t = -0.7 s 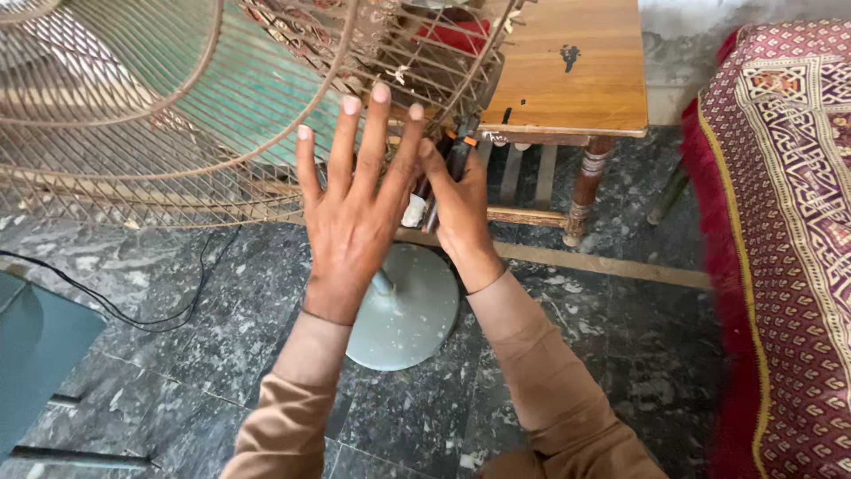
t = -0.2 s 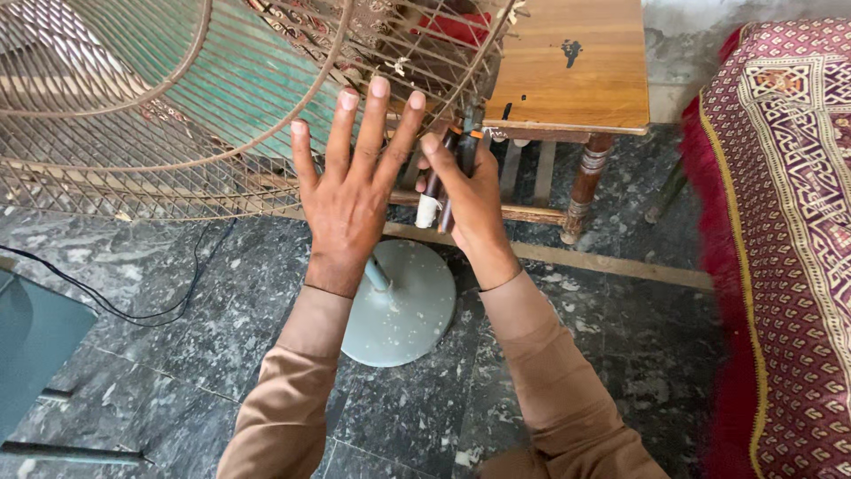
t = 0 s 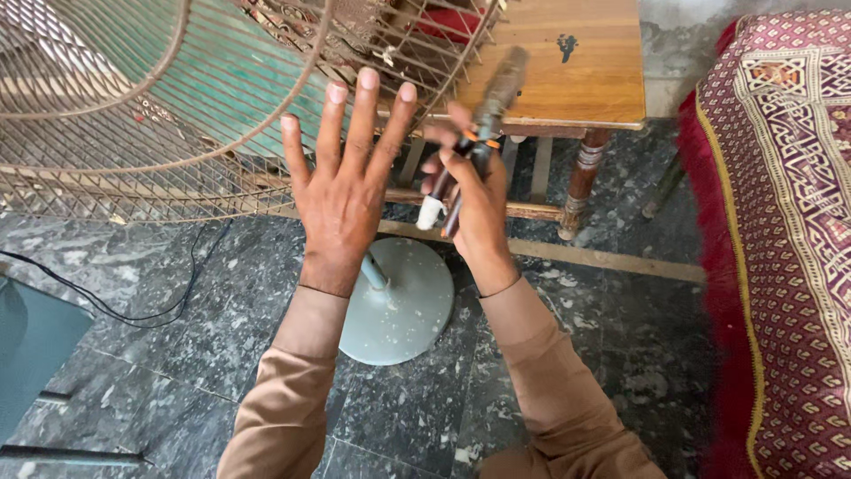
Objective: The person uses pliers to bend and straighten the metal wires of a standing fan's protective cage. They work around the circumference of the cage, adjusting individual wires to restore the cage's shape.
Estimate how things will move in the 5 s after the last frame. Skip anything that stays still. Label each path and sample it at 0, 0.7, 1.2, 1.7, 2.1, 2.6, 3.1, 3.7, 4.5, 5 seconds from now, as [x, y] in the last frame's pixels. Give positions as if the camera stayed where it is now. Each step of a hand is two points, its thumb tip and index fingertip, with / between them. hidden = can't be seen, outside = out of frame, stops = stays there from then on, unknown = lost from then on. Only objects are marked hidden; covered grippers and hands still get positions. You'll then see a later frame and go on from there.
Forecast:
pliers with dark handles: [476, 141] [476, 151] [466, 195] [462, 188] [466, 185] [463, 184] [465, 203] [491, 169] [487, 161] [484, 153]
standing fan with wire cage: [213, 85] [215, 90] [217, 88] [219, 89] [219, 88] [218, 86] [219, 88] [217, 100] stops
left hand: [360, 145]/[403, 99] [364, 141]/[405, 101] [357, 139]/[406, 102] [359, 142]/[408, 100] [365, 141]/[406, 102] [365, 140]/[408, 98] [356, 140]/[408, 93] [361, 135]/[409, 88] [362, 133]/[411, 86] [375, 131]/[417, 82]
right hand: [447, 153]/[455, 111] [449, 181]/[454, 113] [476, 214]/[430, 210] [475, 190]/[432, 201] [481, 190]/[439, 202] [477, 185]/[451, 220] [464, 214]/[431, 215] [481, 188]/[506, 178] [474, 174]/[501, 161] [469, 171]/[494, 167]

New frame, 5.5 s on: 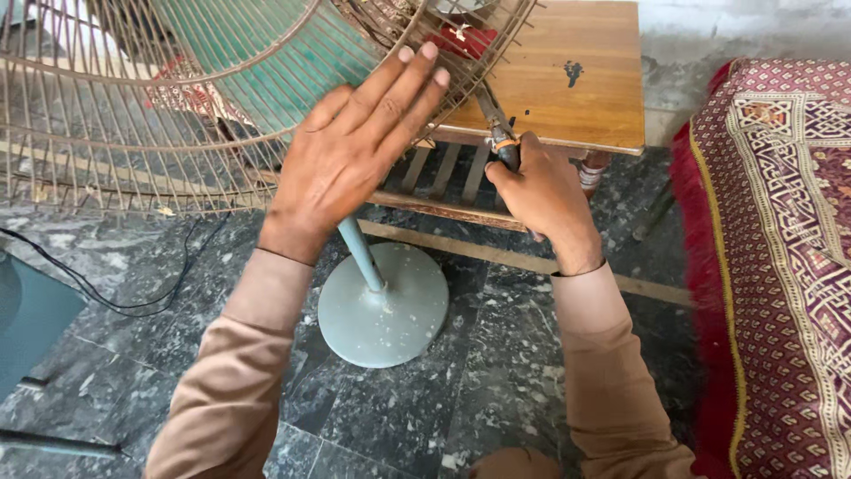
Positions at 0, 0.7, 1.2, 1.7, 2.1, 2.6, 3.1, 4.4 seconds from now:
pliers with dark handles: [507, 148] [507, 146] [494, 136] [498, 136] [499, 134] [515, 130] [546, 110] [397, 107]
standing fan with wire cage: [255, 82] [251, 80] [274, 82] [271, 81] [273, 88] [268, 84] [270, 79] [193, 37]
left hand: [389, 123]/[431, 74] [370, 101]/[398, 58] [361, 155]/[403, 75] [332, 169]/[405, 95] [327, 153]/[403, 91] [327, 158]/[401, 90] [323, 164]/[407, 88] [339, 132]/[371, 118]
right hand: [495, 164]/[519, 170] [493, 162]/[515, 159] [485, 154]/[507, 157] [488, 156]/[508, 158] [490, 155]/[511, 148] [511, 154]/[540, 129] [545, 136]/[577, 104] [397, 89]/[374, 19]

